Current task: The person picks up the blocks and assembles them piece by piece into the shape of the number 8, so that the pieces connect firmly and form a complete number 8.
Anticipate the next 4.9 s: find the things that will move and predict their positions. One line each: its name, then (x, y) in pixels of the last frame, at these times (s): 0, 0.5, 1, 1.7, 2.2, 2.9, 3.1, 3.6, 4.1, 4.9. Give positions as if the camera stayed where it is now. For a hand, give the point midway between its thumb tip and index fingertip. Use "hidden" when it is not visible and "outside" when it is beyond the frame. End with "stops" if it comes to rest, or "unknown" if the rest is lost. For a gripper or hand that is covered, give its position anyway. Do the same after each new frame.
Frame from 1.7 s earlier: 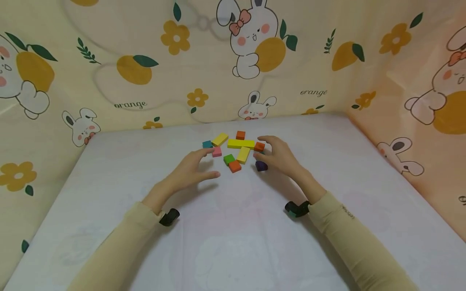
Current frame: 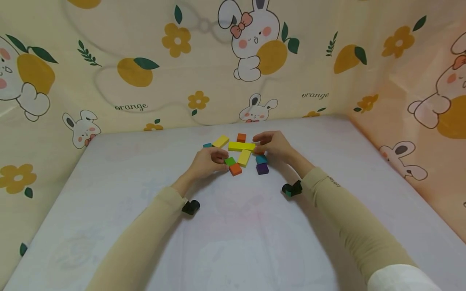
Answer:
green square block: (230, 162) (229, 162) (212, 168) (195, 177) stops
long yellow block: (242, 146) (242, 146) (242, 146) (242, 146) (242, 146) (243, 147) (243, 147) (245, 146) (250, 141) (232, 167)
left hand: (233, 161) (232, 161) (214, 167) (198, 176) stops
right hand: (258, 144) (258, 145) (256, 147) (256, 147) (256, 147) (258, 147) (257, 147) (260, 145) (265, 140) (249, 164)

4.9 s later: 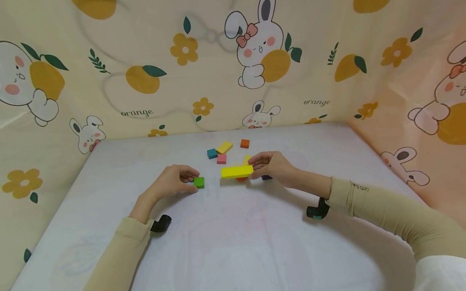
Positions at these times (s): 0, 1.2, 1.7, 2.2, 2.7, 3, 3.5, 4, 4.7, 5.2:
long yellow block: (237, 171) (221, 187) stops
left hand: (203, 183) (203, 183) (203, 183) (204, 183) (204, 182) (204, 183) (204, 178) (209, 161) (226, 157) (227, 158)
right hand: (254, 169) (236, 186) stops

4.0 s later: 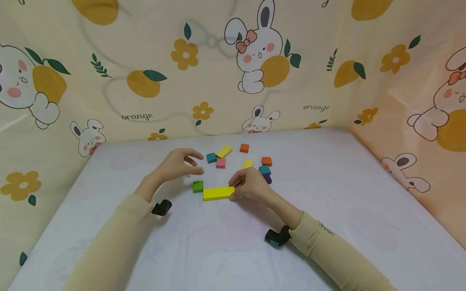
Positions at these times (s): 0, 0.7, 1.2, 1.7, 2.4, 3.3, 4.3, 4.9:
pink square block: (221, 163) (221, 163) (222, 164) (224, 165) (217, 159) (197, 196) (198, 204) (198, 204)
left hand: (208, 165) (225, 161) (226, 162) (226, 163) (219, 158) (198, 196) (199, 204) (199, 204)

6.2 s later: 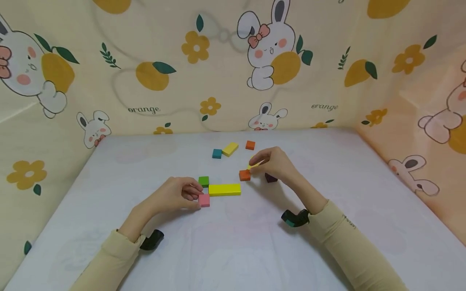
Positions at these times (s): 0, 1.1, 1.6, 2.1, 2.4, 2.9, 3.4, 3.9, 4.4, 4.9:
right hand: (255, 169) (250, 172) (249, 176) (247, 177) (246, 177) (247, 179) (251, 176) (267, 165) (277, 165) (280, 169)

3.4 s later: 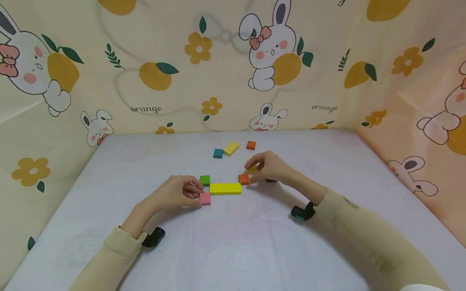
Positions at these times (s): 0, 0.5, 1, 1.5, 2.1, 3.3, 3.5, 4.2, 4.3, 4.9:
right hand: (251, 175) (268, 165) (277, 165) (280, 169) (279, 174) (276, 177) stops

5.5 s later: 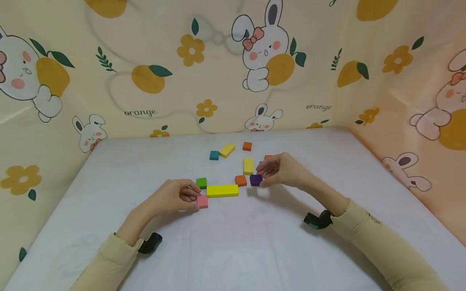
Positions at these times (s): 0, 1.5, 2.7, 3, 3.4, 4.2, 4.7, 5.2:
purple square block: (256, 180) (242, 199) stops
left hand: (203, 201) (204, 201) (201, 188) (206, 171) (215, 154) (216, 149) (217, 152) (218, 156)
right hand: (263, 179) (249, 197) stops

